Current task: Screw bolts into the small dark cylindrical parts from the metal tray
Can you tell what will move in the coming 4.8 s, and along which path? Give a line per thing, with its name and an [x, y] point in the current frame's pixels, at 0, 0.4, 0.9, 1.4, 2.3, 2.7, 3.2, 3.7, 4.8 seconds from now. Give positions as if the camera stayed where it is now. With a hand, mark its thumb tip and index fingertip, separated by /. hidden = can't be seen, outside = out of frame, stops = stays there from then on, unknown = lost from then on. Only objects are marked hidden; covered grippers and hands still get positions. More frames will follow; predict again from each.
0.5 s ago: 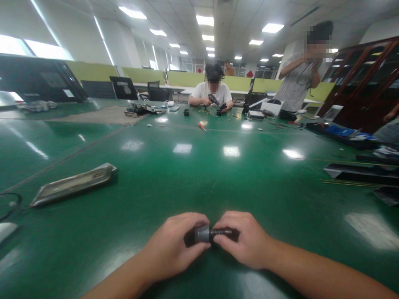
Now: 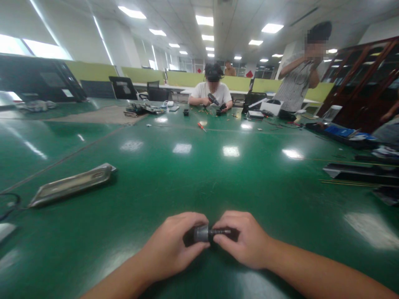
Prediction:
right hand: [216, 238]/[212, 237] [216, 239]/[213, 236] [216, 238]/[213, 236] [216, 238]/[214, 235] [216, 238]/[214, 235] [216, 237]/[214, 234] [217, 236]/[215, 234] [217, 235]/[215, 234] [219, 233]/[218, 231]

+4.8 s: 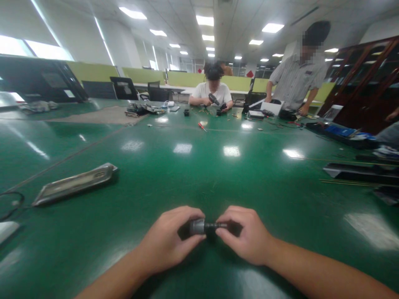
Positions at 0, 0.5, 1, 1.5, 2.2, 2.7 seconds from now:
dark coiled bolt-like piece: [219, 226] [218, 225] [219, 223] [220, 223] [223, 221] [226, 220]
left hand: [199, 235]/[203, 223] [198, 232]/[202, 220] [197, 231]/[201, 219] [197, 229]/[201, 217] [197, 228]/[200, 216] [196, 226]/[199, 214]

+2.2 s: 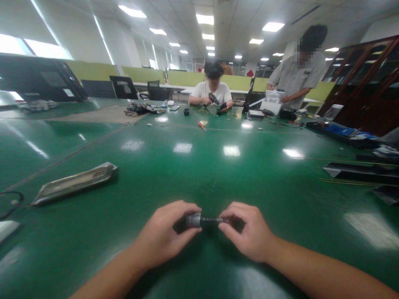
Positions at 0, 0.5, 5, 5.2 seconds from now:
dark cylindrical metal part with shaft: [195, 221] [194, 220] hidden [110, 184]
right hand: [222, 225]/[221, 225] [222, 224]/[221, 223] [211, 276]/[202, 256] [211, 258]/[205, 241]

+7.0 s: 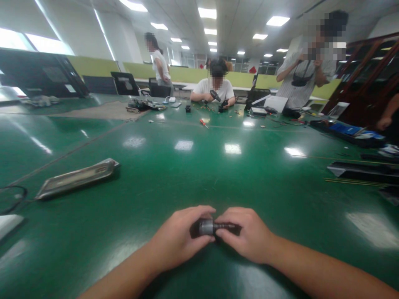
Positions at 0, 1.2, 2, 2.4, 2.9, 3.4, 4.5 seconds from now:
left hand: [209, 238]/[215, 214] [210, 235]/[213, 215] [208, 233]/[212, 223] [207, 233]/[211, 224] [207, 233]/[210, 224] [207, 230]/[210, 222] [204, 228]/[207, 220]
right hand: [218, 232]/[214, 229] [217, 230]/[215, 233] [217, 229]/[215, 232] [218, 229]/[215, 233] [218, 228]/[217, 231] [219, 228]/[217, 230] [221, 224]/[219, 227]

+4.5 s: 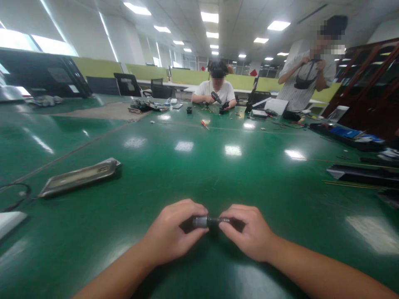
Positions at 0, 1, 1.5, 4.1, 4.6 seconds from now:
dark cylindrical metal part with shaft: [201, 222] [200, 220] [199, 219] [67, 199] [67, 199]
dark coiled bolt-like piece: [224, 220] [226, 219] [227, 218] [215, 225] hidden
left hand: [204, 228]/[207, 220] [202, 225]/[206, 217] [201, 224]/[205, 215] [189, 216]/[199, 199] [201, 204]/[211, 198]
right hand: [221, 224]/[219, 227] [222, 223]/[221, 225] [223, 222]/[221, 223] [212, 232]/[207, 229] [223, 218]/[204, 221]

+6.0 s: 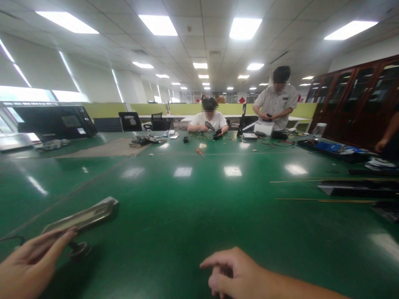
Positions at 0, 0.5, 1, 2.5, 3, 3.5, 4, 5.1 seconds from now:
dark cylindrical metal part with shaft: [79, 250] hidden hidden [205, 264] [205, 265] [205, 266] [204, 264] [201, 261]
right hand: [206, 287]/[197, 272] [207, 291]/[196, 275] [208, 287]/[200, 271] [217, 271]/[212, 265] [216, 271]/[214, 271] [216, 269]/[214, 271] [216, 267]/[215, 270] [216, 263]/[216, 267]

